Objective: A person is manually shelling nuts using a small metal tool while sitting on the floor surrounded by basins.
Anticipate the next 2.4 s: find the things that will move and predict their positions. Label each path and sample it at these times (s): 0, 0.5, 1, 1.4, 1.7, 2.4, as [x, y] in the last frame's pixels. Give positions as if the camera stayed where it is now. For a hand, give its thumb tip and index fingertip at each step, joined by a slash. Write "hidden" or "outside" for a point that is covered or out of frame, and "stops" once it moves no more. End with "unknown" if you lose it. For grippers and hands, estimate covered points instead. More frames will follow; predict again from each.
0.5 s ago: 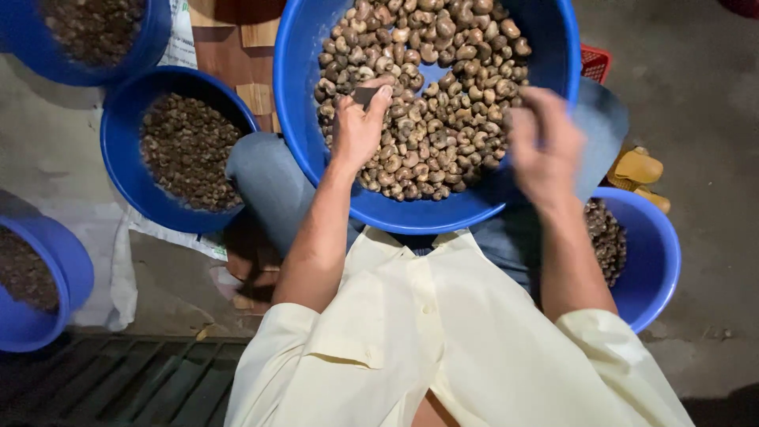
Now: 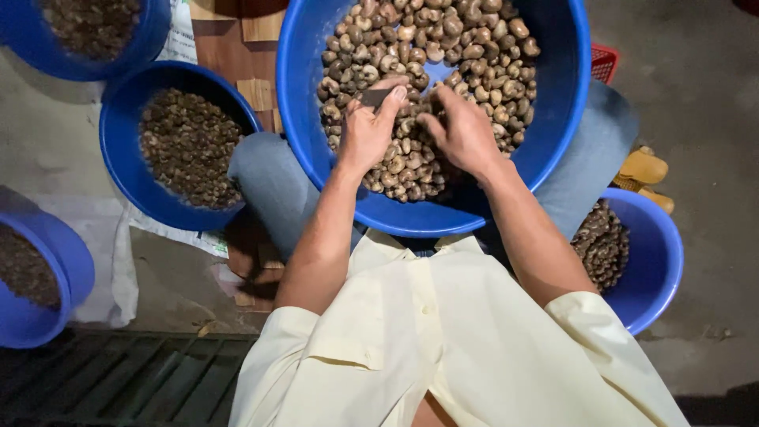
left hand: [400, 95]/[407, 80] [405, 100]/[415, 84] [407, 99]/[417, 89] [409, 105]/[418, 90] [408, 102]/[417, 90] [398, 99]/[404, 85]
right hand: [426, 121]/[435, 105] [434, 99]/[427, 89] [428, 111]/[426, 85] [426, 117]/[425, 91] [426, 115]/[424, 89] [661, 180]/[661, 177]

